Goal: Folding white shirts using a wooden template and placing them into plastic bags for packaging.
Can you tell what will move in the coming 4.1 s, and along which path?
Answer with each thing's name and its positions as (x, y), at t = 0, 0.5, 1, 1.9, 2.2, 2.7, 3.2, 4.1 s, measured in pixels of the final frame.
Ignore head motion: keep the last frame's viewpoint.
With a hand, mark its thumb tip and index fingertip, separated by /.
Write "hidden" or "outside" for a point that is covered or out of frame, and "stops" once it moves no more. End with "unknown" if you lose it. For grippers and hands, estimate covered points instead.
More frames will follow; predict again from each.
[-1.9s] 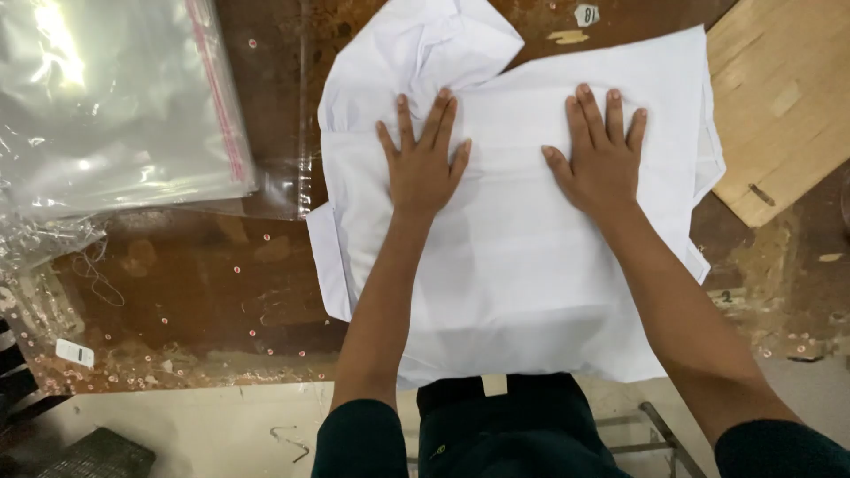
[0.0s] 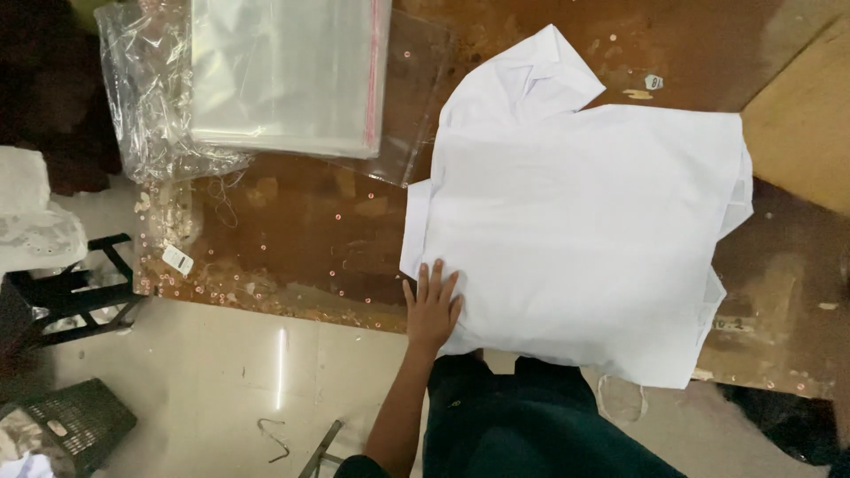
white shirt: (578, 226) (551, 331) (551, 331) (587, 263) (593, 283) (614, 280) (594, 237) (605, 212)
wooden folding board: hidden (574, 209) (467, 240) (469, 233) stops
left hand: (461, 297)/(458, 271) (376, 301)/(387, 286) (389, 284)/(377, 259) (437, 379)/(410, 346) (459, 395)/(452, 376) (463, 325)/(463, 317) (488, 343)/(495, 326) (505, 303)/(512, 280)

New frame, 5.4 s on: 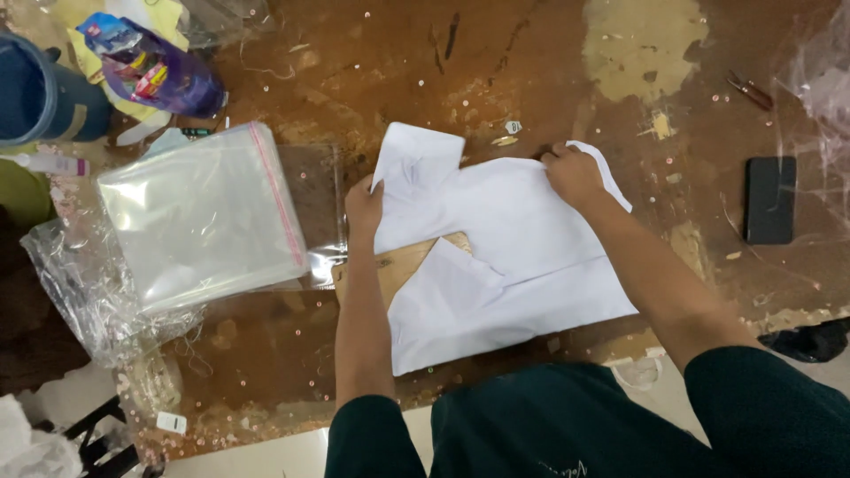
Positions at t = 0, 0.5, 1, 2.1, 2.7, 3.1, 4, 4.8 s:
white shirt: (491, 259) (503, 313) (508, 325) (538, 306) (505, 313) (428, 357) (397, 369) (443, 334)
wooden folding board: (401, 266) (401, 266) (401, 266) (401, 266) (401, 266) (401, 266) (355, 319) (516, 344)
left hand: (381, 179)/(381, 174) (409, 352)/(416, 351) (430, 350)/(422, 331) (526, 309)/(503, 288) (633, 346)/(632, 319) (435, 396)/(444, 384) (372, 421)/(366, 423) (460, 401)/(450, 390)
right hand: (549, 171)/(550, 165) (608, 282)/(607, 272) (476, 311)/(469, 293) (617, 232)/(620, 205) (600, 220)/(590, 200) (407, 273)/(401, 273) (388, 299)/(387, 280) (502, 282)/(502, 268)

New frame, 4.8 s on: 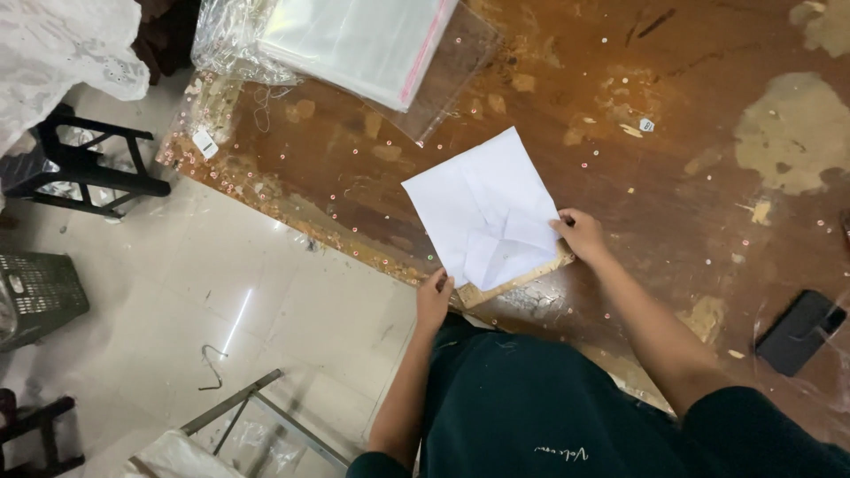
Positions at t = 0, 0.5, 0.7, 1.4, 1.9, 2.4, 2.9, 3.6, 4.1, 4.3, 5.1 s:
white shirt: (485, 212) (484, 212) (484, 208) (492, 201) (497, 203) (488, 204) (510, 234) (523, 218) (537, 221) (560, 234) (594, 301)
wooden folding board: (518, 281) (514, 284) (522, 273) (548, 306) (651, 309) (670, 187) stops
clear plastic bag: (449, 73) (449, 73) (449, 73) (449, 73) (449, 73) (449, 73) (449, 73) (449, 73) (453, 89) (466, 136) (476, 173)
left hand: (452, 277)/(447, 268) (454, 269)/(448, 269) (431, 242)/(425, 232) (493, 193)/(501, 172) (490, 238)/(496, 228) (467, 251)/(443, 250) (471, 255)/(455, 231) (490, 205)/(499, 201) (469, 172)/(469, 154) (477, 241)/(481, 224) (528, 240)/(536, 210)
right hand: (551, 222)/(556, 216) (549, 216)/(560, 207) (559, 273)/(563, 275) (561, 346)/(556, 346) (670, 368)/(676, 356) (546, 193)/(558, 182) (543, 251)/(560, 244) (517, 215)/(529, 227) (535, 221)/(543, 233) (558, 238)/(560, 248) (585, 314)/(587, 324)

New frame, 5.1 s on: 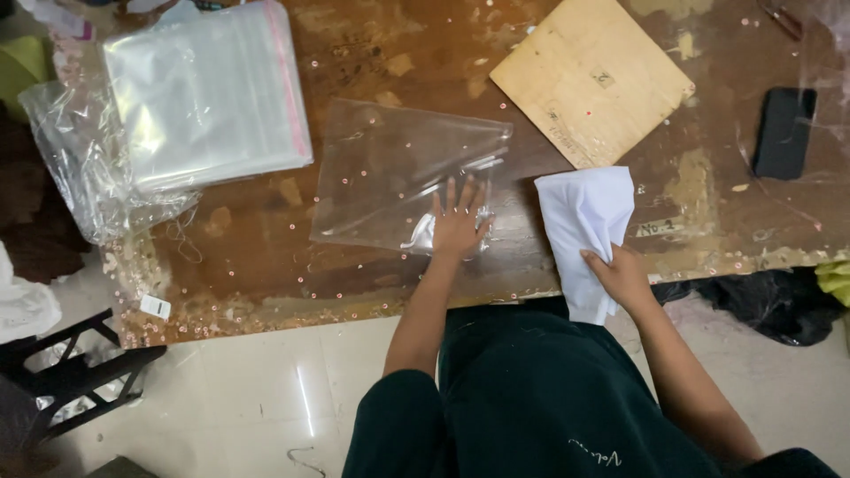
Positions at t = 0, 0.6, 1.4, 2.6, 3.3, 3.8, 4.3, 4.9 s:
white shirt: (586, 236) (539, 238) (508, 208) (486, 209) (478, 172) (463, 170) (451, 150) (459, 160)
clear plastic bag: (409, 179) (418, 178) (476, 180) (481, 204) (478, 174) (466, 169) (456, 157) (462, 167)
left hand: (493, 217)/(483, 186) (472, 221)/(489, 203) (563, 282)/(577, 260) (456, 269)/(421, 268) (490, 215)/(483, 191) (477, 290)/(432, 258) (435, 273)/(428, 242) (460, 279)/(437, 242)
right hand: (585, 254)/(593, 260) (560, 264)/(559, 255) (531, 255)/(533, 238) (496, 277)/(486, 245) (521, 230)/(519, 211) (542, 243)/(543, 229) (515, 242)/(530, 206) (468, 247)/(478, 204)

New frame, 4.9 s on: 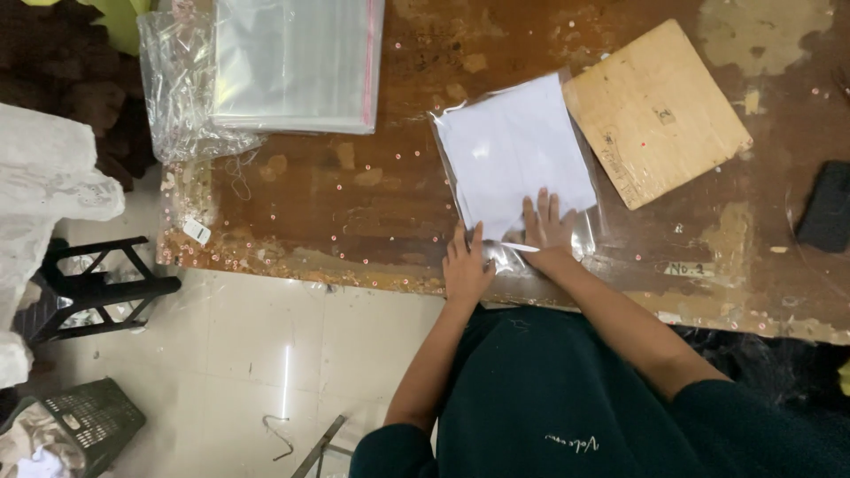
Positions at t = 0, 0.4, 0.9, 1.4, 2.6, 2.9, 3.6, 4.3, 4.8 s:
left hand: (492, 264)/(480, 223) (476, 265)/(478, 254) (469, 251)/(477, 253) (453, 243)/(463, 252) (459, 264)/(460, 257) (461, 264)/(463, 257) (464, 263)/(465, 259) (453, 280)/(456, 260) (459, 241)/(453, 240)
right hand: (507, 236)/(525, 199) (477, 273)/(481, 266) (485, 281)/(489, 277) (830, 279)/(833, 284) (690, 230)/(693, 225) (693, 220)/(696, 212) (798, 216)/(802, 210) (577, 273)/(570, 237) (579, 238)/(574, 232)

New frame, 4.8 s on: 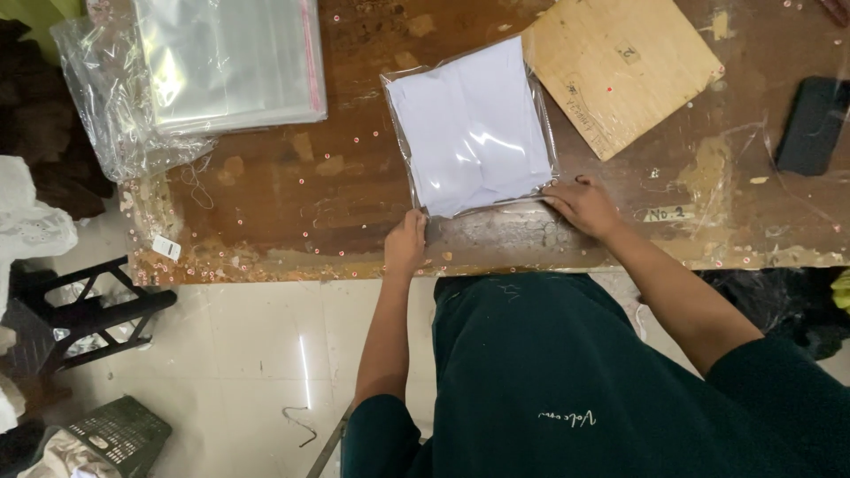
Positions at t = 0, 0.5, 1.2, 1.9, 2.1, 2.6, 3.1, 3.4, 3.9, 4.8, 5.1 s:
white shirt: (469, 129) (470, 137) (470, 140) (473, 140) (474, 140) (483, 140) (485, 139) (479, 146) (447, 187) (444, 173) (444, 171)
clear plastic bag: (470, 130) (471, 138) (471, 140) (474, 142) (475, 142) (484, 141) (484, 139) (480, 146) (447, 186) (444, 172) (445, 170)
left hand: (423, 221)/(419, 220) (422, 213)/(417, 212) (425, 209)/(414, 203) (509, 233)/(494, 190) (493, 234)/(482, 195) (461, 235)/(458, 204) (463, 234)/(459, 203) (458, 237)/(454, 207) (442, 266)/(431, 243) (446, 197)/(429, 171) (449, 196)/(434, 170)
right hand: (547, 200)/(542, 193) (546, 182)/(553, 193) (541, 183)/(554, 184) (487, 238)/(480, 204) (486, 234)/(481, 198) (507, 227)/(501, 192) (543, 217)/(545, 177) (539, 220)/(541, 180) (503, 238)/(502, 205) (456, 196)/(462, 165) (456, 191)/(461, 161)

